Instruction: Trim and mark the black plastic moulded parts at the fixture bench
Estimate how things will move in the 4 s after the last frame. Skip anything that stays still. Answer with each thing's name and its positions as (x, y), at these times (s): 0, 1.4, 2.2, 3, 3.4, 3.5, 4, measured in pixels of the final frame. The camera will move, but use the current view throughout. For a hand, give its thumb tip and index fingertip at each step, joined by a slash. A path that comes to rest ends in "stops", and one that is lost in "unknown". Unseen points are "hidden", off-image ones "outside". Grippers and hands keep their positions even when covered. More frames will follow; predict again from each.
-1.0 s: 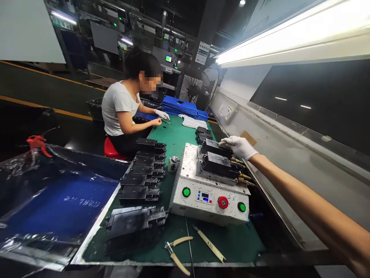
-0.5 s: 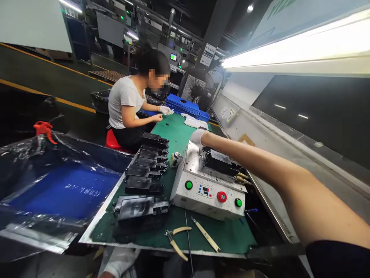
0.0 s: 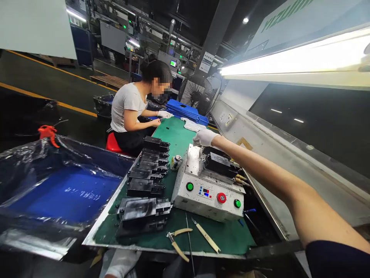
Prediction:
black plastic moulded housing: (145, 211) (145, 211) (145, 211) (141, 225) (124, 237) (124, 254) (129, 255)
cream-handled trimming knife: (207, 237) (207, 237) (207, 237) (200, 238) (207, 252) (217, 274) outside
beige half-round piece: hidden (242, 154) (201, 144) (231, 248) stops
right hand: (199, 142)/(197, 140) (231, 153)/(232, 149) (200, 151)/(194, 147) (199, 231)/(201, 234) (207, 254)/(208, 263) outside/(205, 275) outside

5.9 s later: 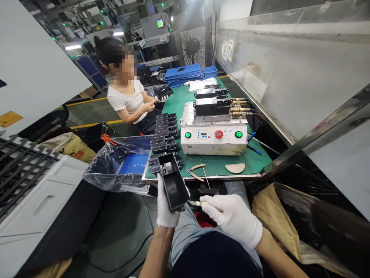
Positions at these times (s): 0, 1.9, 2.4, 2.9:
cream-handled trimming knife: (207, 205) (197, 197) stops
right hand: (203, 204)/(201, 208) (200, 194)/(192, 193) (201, 196)/(193, 194) (202, 197)/(193, 196)

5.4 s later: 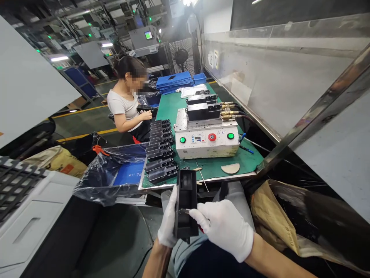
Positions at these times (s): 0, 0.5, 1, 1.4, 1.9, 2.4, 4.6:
black plastic moulded housing: (186, 202) (194, 180) (198, 167) (194, 167) stops
black plastic moulded housing: (162, 174) (162, 174) (162, 174) (166, 174) (149, 186) hidden (184, 213)
cream-handled trimming knife: (194, 214) (196, 224) (215, 216) (216, 211) (189, 201) (175, 212) (192, 189)
right hand: (192, 209)/(202, 222) (198, 221)/(209, 229) (216, 215)/(212, 221) (217, 210)/(213, 217) (185, 203)/(181, 203) (171, 211)/(171, 221) (186, 187)/(184, 196)

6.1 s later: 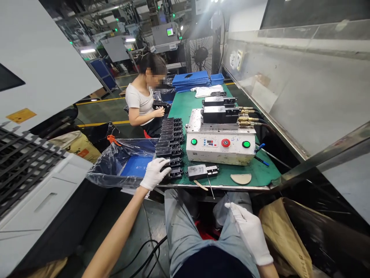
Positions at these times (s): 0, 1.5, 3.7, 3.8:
black plastic moulded housing: (173, 162) (156, 182) (185, 213) (185, 213)
cream-handled trimming knife: (230, 205) (188, 213) (194, 200) (194, 200)
left hand: (169, 169)/(169, 161) (138, 183)/(146, 172) (174, 204)/(178, 194) (175, 204)/(178, 194)
right hand: (231, 205)/(226, 203) (185, 212)/(181, 217) (193, 195)/(190, 210) (193, 195)/(190, 210)

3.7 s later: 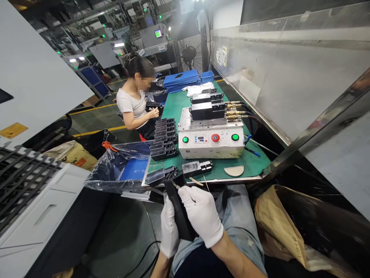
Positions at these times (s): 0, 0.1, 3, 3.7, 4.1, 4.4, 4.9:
black plastic moulded housing: (179, 208) (180, 208) (163, 207) (193, 209) (196, 212) (200, 211) (197, 207)
cream-handled trimming knife: (184, 194) (185, 194) (228, 165) (225, 163) stops
blue marker pen: (247, 140) (247, 140) (247, 140) (236, 169) (228, 171) (210, 175) (207, 186)
left hand: (168, 201)/(172, 191) (168, 201)/(173, 192) (159, 200)/(171, 195) (199, 217)/(195, 203) (199, 225)/(197, 208) (200, 230)/(200, 210) (199, 225)/(197, 209)
right hand: (182, 189)/(181, 204) (182, 189)/(181, 205) (227, 160)/(232, 163) (231, 160)/(223, 171) (218, 163)/(215, 175) (205, 166)/(200, 177) (198, 179)/(195, 190)

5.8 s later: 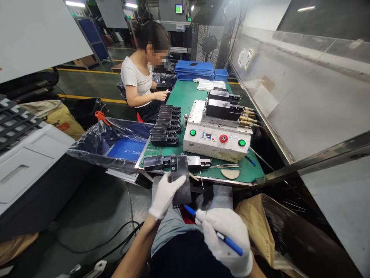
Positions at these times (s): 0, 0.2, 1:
black plastic moulded housing: (180, 179) (179, 176) (168, 168)
blue marker pen: (213, 230) (195, 228) (212, 221)
left hand: (185, 176)/(182, 174) (183, 170)/(180, 168) (160, 160)/(172, 159)
right hand: (205, 219)/(198, 216) (191, 221)/(183, 216) (206, 214)/(199, 210)

